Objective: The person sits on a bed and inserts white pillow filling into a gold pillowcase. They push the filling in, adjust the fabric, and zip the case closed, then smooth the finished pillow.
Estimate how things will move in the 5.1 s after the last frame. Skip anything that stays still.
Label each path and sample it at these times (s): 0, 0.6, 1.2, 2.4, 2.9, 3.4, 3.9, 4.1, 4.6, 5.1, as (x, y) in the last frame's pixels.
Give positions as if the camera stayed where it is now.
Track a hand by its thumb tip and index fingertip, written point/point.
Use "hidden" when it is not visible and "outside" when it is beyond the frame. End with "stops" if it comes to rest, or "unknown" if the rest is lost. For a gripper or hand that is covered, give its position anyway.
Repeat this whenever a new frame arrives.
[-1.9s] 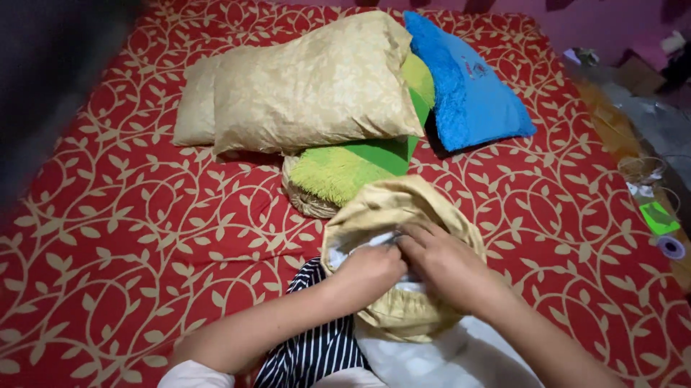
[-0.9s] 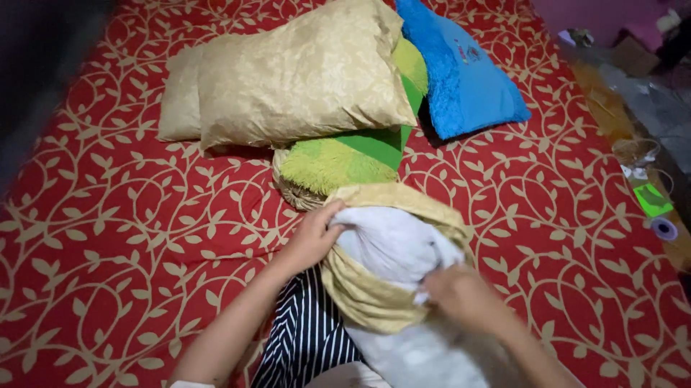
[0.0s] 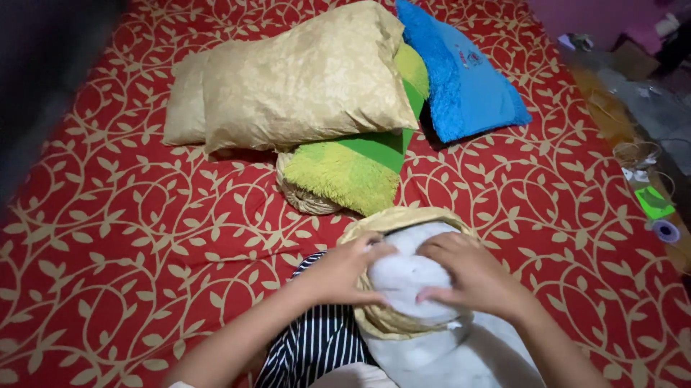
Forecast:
gold bolster pillowcase: (399, 296) (389, 267) (369, 242) (343, 170) (356, 159) (366, 164) (334, 201) (323, 219) (322, 208) (337, 208)
white bolster pillow: (437, 339) (427, 311) (431, 324) (409, 238) (427, 215) (428, 226) (419, 237) (410, 236) (401, 206) (401, 206)
left hand: (386, 302)/(390, 249) (383, 213)/(369, 167) (373, 205)/(356, 189) (305, 98)/(295, 112) (309, 129)/(296, 111) (322, 155)/(308, 139) (252, 146)/(241, 148) (276, 184)/(258, 176) (277, 184)/(254, 168) (258, 182)/(251, 182)
right hand: (420, 296)/(418, 256) (485, 198)/(479, 189) (411, 249)/(414, 229) (338, 236)/(337, 240) (372, 189)/(388, 187) (408, 201)/(400, 204) (452, 186)/(441, 185) (424, 241)/(432, 228) (450, 193)/(463, 178) (432, 209)/(426, 214)

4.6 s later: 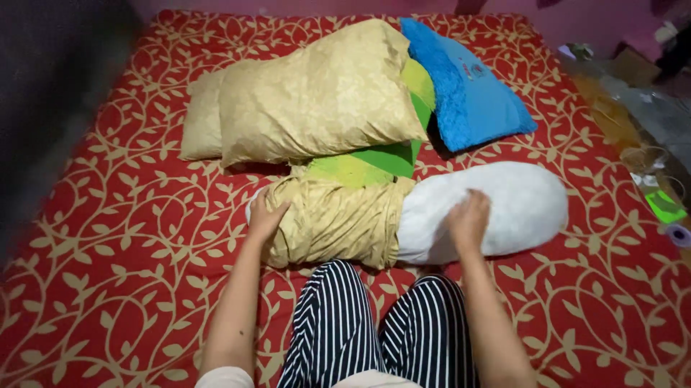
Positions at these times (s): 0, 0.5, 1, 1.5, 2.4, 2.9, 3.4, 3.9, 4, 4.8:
gold bolster pillowcase: (333, 223) (347, 223) (362, 238) (350, 243) (362, 232) (382, 227) (340, 221) (349, 210) (344, 209) (308, 246)
white bolster pillow: (410, 219) (410, 218) (400, 233) (388, 234) (397, 226) (393, 230) (393, 225) (397, 211) (392, 210) (351, 244)
left hand: (288, 201)/(265, 186) (270, 200)/(263, 200) (246, 202)/(235, 198) (276, 217)/(261, 210) (267, 257)/(260, 261) (209, 187)/(215, 186) (248, 237)/(229, 238) (266, 206)/(244, 202) (239, 189)/(234, 212) (202, 263)/(158, 280)
right hand: (458, 205)/(470, 190) (441, 220)/(435, 226) (500, 218)/(503, 215) (414, 195)/(418, 195) (449, 253)/(452, 244) (586, 190)/(582, 193) (432, 259)/(425, 257) (449, 213)/(445, 209) (483, 208)/(469, 204) (424, 256)/(435, 244)

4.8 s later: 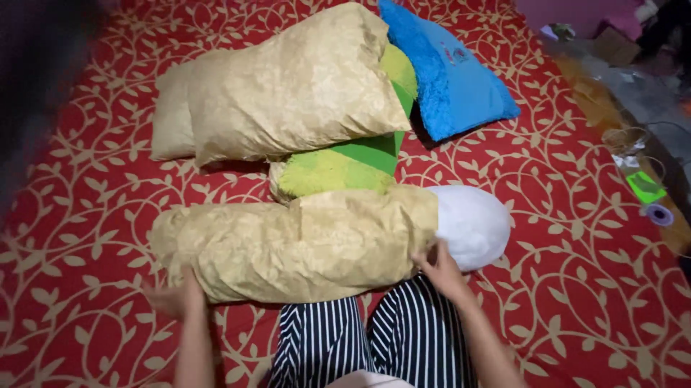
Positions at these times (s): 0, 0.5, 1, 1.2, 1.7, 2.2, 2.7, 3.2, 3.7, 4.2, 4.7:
gold bolster pillowcase: (297, 246) (317, 221) (318, 205) (313, 209) (346, 207) (350, 201) (335, 214) (326, 210) (316, 256) (305, 244) (339, 241)
white bolster pillow: (340, 242) (347, 222) (352, 208) (348, 212) (357, 207) (368, 209) (363, 222) (359, 216) (330, 255) (328, 240) (361, 247)
left hand: (188, 266)/(144, 285) (179, 220)/(164, 218) (214, 225)/(202, 222) (219, 231)/(192, 233) (226, 221)/(218, 240) (196, 173)/(199, 171) (244, 225)/(236, 224) (220, 209)/(219, 207) (223, 234)/(205, 221) (214, 270)/(236, 268) (225, 211)/(222, 208)
right hand: (414, 253)/(425, 240) (486, 212)/(483, 223) (452, 244)/(449, 250) (420, 245)/(429, 240) (514, 209)/(502, 208) (574, 192)/(562, 193) (438, 265)/(443, 261) (459, 235)/(456, 239) (491, 212)/(483, 212) (463, 240)/(454, 235) (532, 203)/(540, 199)

